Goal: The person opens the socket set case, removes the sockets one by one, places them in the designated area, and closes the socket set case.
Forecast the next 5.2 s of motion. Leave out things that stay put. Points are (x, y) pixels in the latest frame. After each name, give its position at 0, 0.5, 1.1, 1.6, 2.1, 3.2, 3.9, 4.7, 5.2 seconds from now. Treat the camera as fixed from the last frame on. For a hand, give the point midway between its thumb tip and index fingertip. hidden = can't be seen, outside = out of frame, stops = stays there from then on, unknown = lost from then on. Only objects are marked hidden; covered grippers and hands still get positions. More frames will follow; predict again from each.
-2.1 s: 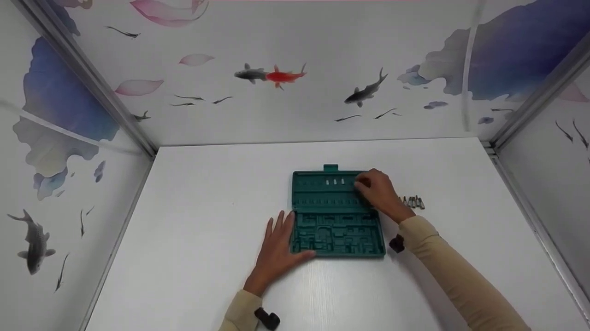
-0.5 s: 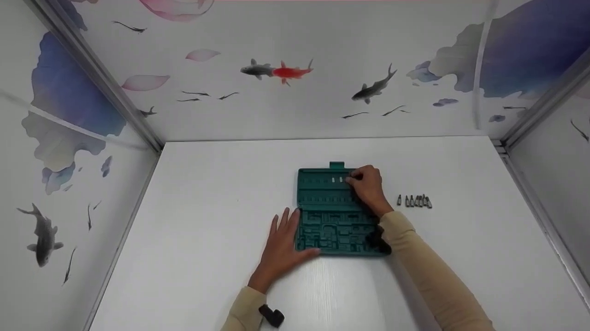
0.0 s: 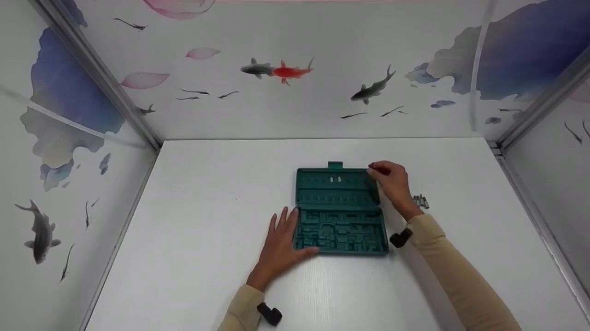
small silver bit socket: (371, 165) (409, 177) (434, 195) (432, 200) (429, 202) hidden (430, 203) stops
right hand: (373, 170) (410, 180) (434, 198) (434, 202) (433, 203) (406, 189) (362, 182) (341, 180) (343, 179)

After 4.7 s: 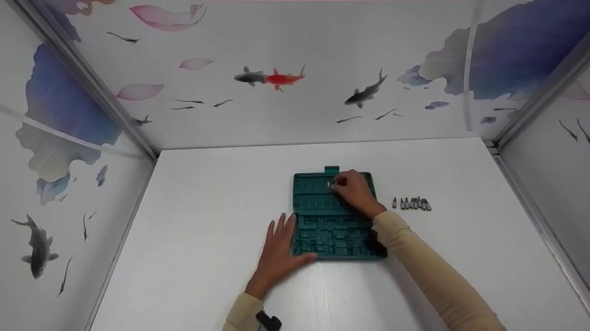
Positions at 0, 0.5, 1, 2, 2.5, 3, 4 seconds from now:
small silver bit socket: (336, 184) (336, 184) (336, 183) (348, 170) (376, 183) (390, 196) (387, 199)
right hand: (337, 184) (340, 184) (341, 182) (349, 174) (378, 187) (392, 201) (392, 203)

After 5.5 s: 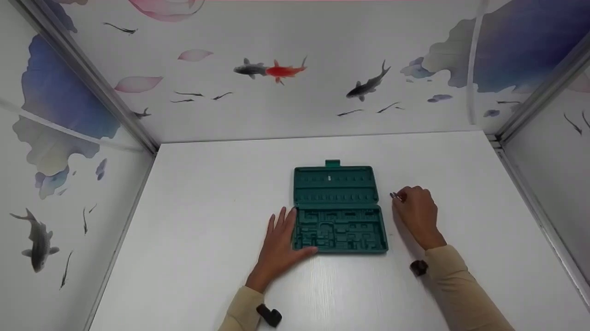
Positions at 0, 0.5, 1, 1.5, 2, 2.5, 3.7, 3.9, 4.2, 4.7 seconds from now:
small silver bit socket: (329, 177) (329, 177) (329, 177) (329, 177) (329, 177) (329, 177) (329, 177) (330, 174) (330, 173) (347, 163)
right hand: (400, 199) (405, 200) (410, 206) (407, 200) (372, 185) (346, 177) (334, 177) (334, 177) (333, 177) (349, 167)

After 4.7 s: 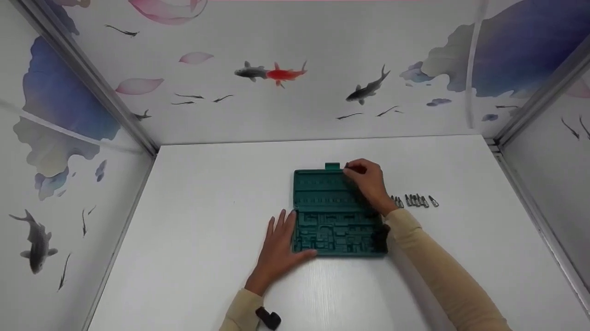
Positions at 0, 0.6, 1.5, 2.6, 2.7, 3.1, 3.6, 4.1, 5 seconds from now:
small silver bit socket: (347, 166) (391, 174) (438, 193) (430, 201) stops
right hand: (349, 170) (392, 178) (439, 195) (433, 201) (433, 201) (429, 194) (399, 190) (379, 182) (375, 176)

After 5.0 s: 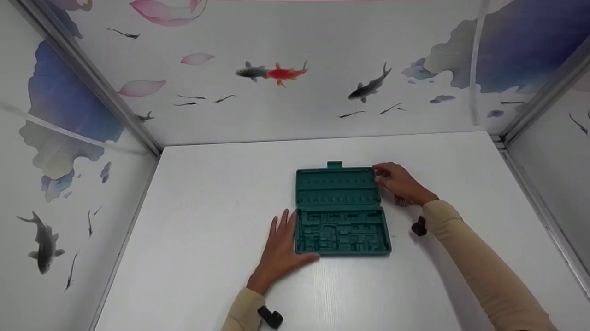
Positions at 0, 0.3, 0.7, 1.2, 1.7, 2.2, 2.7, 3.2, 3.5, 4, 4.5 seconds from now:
green plastic socket set case: (341, 209) (342, 209) (341, 206) (342, 206) (342, 205) (343, 210) (344, 218) (343, 222) stops
right hand: (378, 175) (378, 173) (379, 165) (384, 165) (390, 168) (395, 183) (399, 204) (395, 220) (393, 228) (391, 236) (370, 237)

